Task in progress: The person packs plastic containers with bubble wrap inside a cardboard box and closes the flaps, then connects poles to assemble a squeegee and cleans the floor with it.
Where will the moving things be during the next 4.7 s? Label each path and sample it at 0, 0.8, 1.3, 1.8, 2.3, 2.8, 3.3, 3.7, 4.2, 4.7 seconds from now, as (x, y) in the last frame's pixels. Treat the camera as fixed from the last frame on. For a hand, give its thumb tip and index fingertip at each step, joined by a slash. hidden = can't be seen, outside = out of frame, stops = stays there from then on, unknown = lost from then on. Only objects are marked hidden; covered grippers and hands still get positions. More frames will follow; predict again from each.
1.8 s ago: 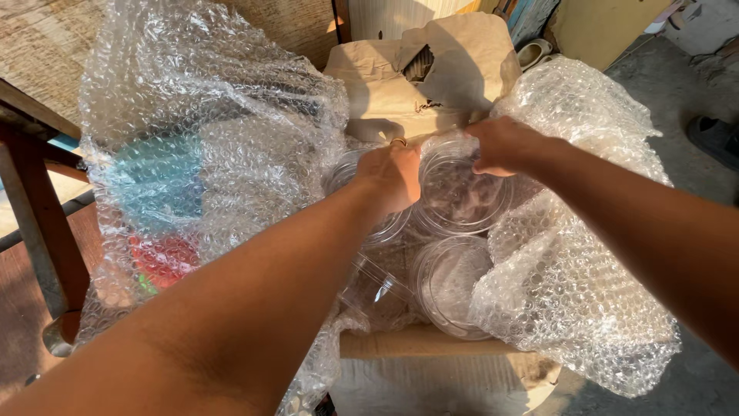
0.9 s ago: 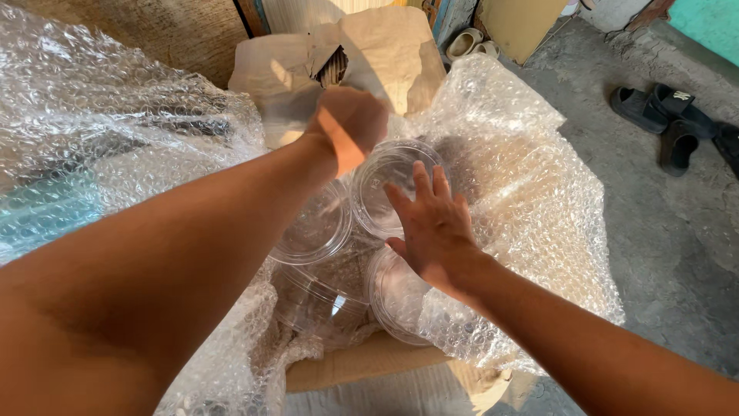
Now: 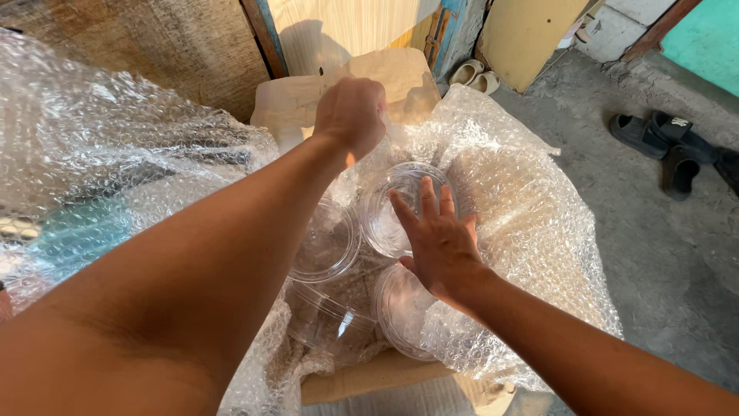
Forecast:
clear bubble wrap sheet: (473, 214) (296, 229) (246, 254) (272, 234) (202, 316) (215, 297) (245, 269) (243, 280) (225, 270) (242, 256)
left hand: (372, 118)/(380, 113) (359, 186)/(358, 181) (335, 245)/(345, 244) (273, 328)/(281, 323) (175, 299)/(183, 289) (211, 296)/(217, 290) (258, 335)/(256, 305) (225, 330)/(236, 289) (256, 344)/(263, 329) (257, 216)/(260, 205)
right hand: (395, 262)/(390, 184) (397, 243)/(380, 182) (568, 177)/(618, 163) (642, 187)/(644, 185) (246, 342)/(236, 260) (280, 287)/(273, 266) (439, 234)/(502, 174) (428, 222)/(508, 167) (338, 186)/(336, 173) (364, 206)/(354, 182)

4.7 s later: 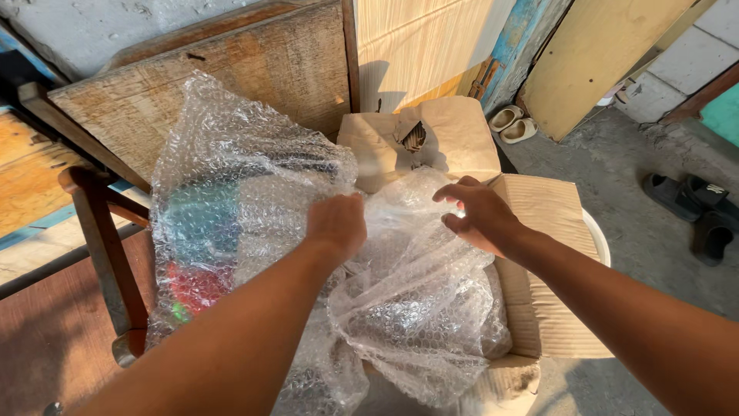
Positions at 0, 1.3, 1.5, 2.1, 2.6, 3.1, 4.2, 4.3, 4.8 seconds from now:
clear bubble wrap sheet: (335, 248) (326, 249) (315, 255) (313, 273) (313, 260) (338, 258) (327, 257) (326, 255) (329, 265)
left hand: (353, 217)/(354, 209) (397, 266)/(379, 191) (380, 252)/(378, 200) (369, 351)/(364, 326) (355, 331)/(352, 306) (388, 391)/(389, 372) (393, 345)/(383, 337) (348, 289)/(350, 267) (220, 313)/(219, 298)
right hand: (444, 222)/(436, 202) (431, 245)/(405, 195) (418, 231)/(385, 197) (365, 259)/(345, 232) (415, 344)/(413, 336) (403, 358)/(413, 363) (419, 368)/(435, 352) (416, 361)/(424, 335) (443, 285)/(444, 276)

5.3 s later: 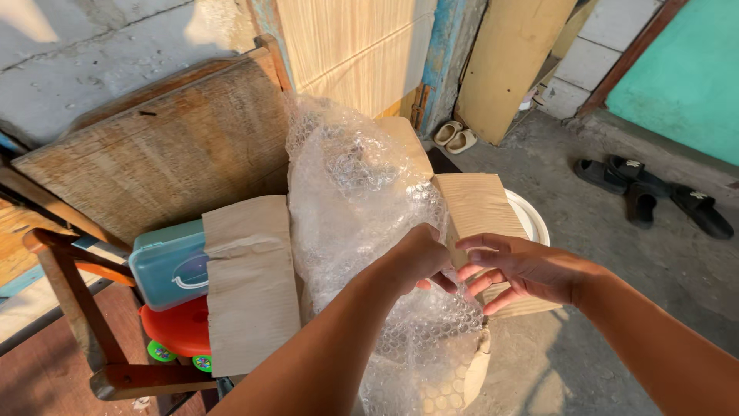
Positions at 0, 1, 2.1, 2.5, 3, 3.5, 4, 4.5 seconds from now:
clear bubble wrap sheet: (375, 248) (365, 246) (365, 237) (368, 228) (361, 226) (367, 232) (367, 230) (369, 224)
left hand: (450, 262)/(437, 239) (404, 320)/(389, 339) (350, 369)/(351, 340) (345, 356)/(359, 321) (387, 374)/(353, 332) (392, 370)/(372, 333) (388, 366)/(357, 338) (384, 309)/(374, 308)
right hand: (470, 233)/(457, 247) (414, 311)/(428, 330) (425, 320)/(424, 313) (403, 354)/(405, 326) (397, 359)/(415, 330) (389, 356)/(406, 331) (393, 321)/(404, 324) (381, 309)/(403, 317)

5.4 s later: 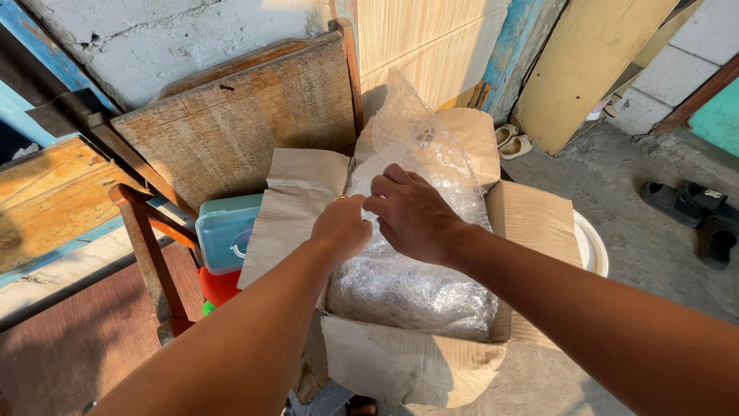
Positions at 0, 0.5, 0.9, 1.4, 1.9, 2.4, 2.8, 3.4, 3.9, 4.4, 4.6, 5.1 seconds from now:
clear bubble wrap sheet: (413, 243) (415, 243) (412, 246) (412, 247) (415, 243) (411, 243) (418, 246) (418, 247) (427, 252) (419, 246) (421, 245) (426, 253)
left hand: (362, 225)/(364, 210) (366, 192)/(375, 170) (386, 199)/(393, 179) (383, 189)/(389, 181) (379, 198)/(375, 188) (385, 211)/(384, 182) (380, 202)/(387, 176) (383, 207)/(381, 174) (398, 206)/(411, 168) (399, 188)/(399, 178) (399, 201)/(408, 171) (399, 225)/(407, 174)
right hand: (383, 218)/(374, 213) (440, 197)/(432, 178) (448, 194)/(457, 182) (478, 183)/(475, 181) (483, 180)/(488, 176) (430, 200)/(427, 183) (447, 198)/(447, 185) (459, 199)/(466, 176) (457, 198)/(459, 201) (451, 195)/(451, 184) (463, 191)/(455, 186) (441, 230)/(450, 182)

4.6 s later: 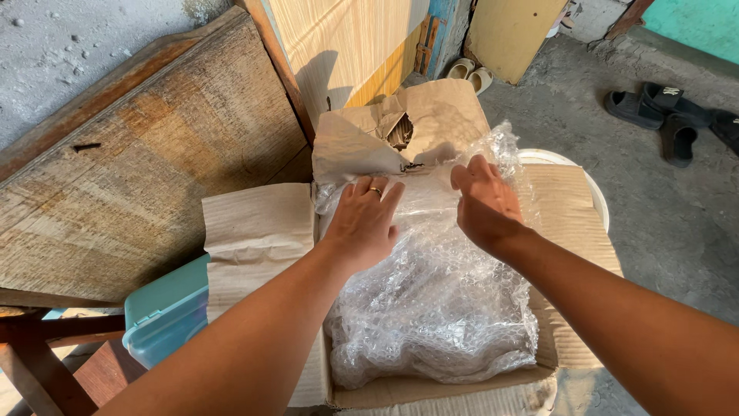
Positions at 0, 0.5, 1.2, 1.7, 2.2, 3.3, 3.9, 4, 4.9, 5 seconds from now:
clear bubble wrap sheet: (432, 275) (436, 276) (432, 272) (423, 276) (439, 277) (430, 285) (427, 285) (426, 284) (424, 301) (422, 310)
left hand: (392, 225)/(396, 183) (396, 252)/(390, 179) (389, 230)/(369, 189) (397, 221)/(362, 199) (399, 234)/(375, 190) (388, 226)/(363, 198) (417, 304)/(384, 232) (418, 305)/(384, 232) (411, 329)/(362, 273) (414, 349)/(363, 296)
right hand: (469, 192)/(457, 186) (446, 240)/(444, 174) (427, 206)/(436, 174) (431, 214)/(438, 175) (439, 199)/(449, 181) (463, 219)/(474, 197) (461, 292)/(481, 264) (462, 289)/(484, 262) (483, 317)/(489, 276) (490, 341)/(487, 307)

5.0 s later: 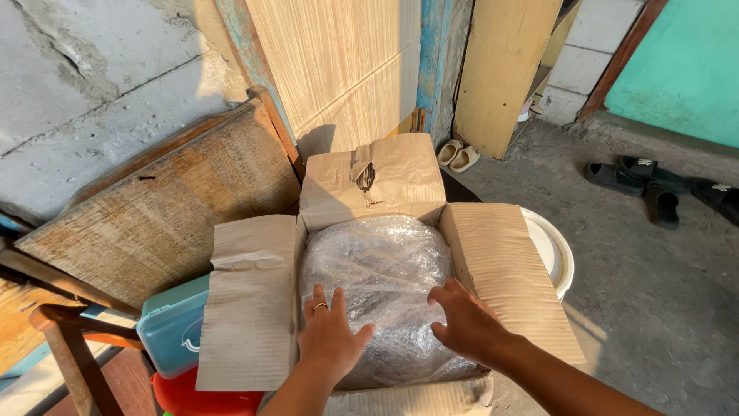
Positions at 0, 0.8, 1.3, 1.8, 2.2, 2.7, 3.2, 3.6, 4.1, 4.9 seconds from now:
clear bubble wrap sheet: (379, 298) (386, 327) (399, 340) (374, 284) stops
left hand: (371, 330)/(336, 289) (394, 364)/(365, 331) (409, 386)/(362, 340) (404, 375)/(369, 326) (411, 355)/(388, 303) (502, 237)/(490, 196) outside outside outside (343, 167)/(315, 119)
right hand: (433, 328)/(434, 302) (427, 369)/(466, 376) outside/(458, 386) (428, 340)/(442, 317) (427, 355)/(438, 310) (523, 274)/(555, 227) (661, 102)/outside outside (469, 4)/outside (395, 174)/(410, 128)

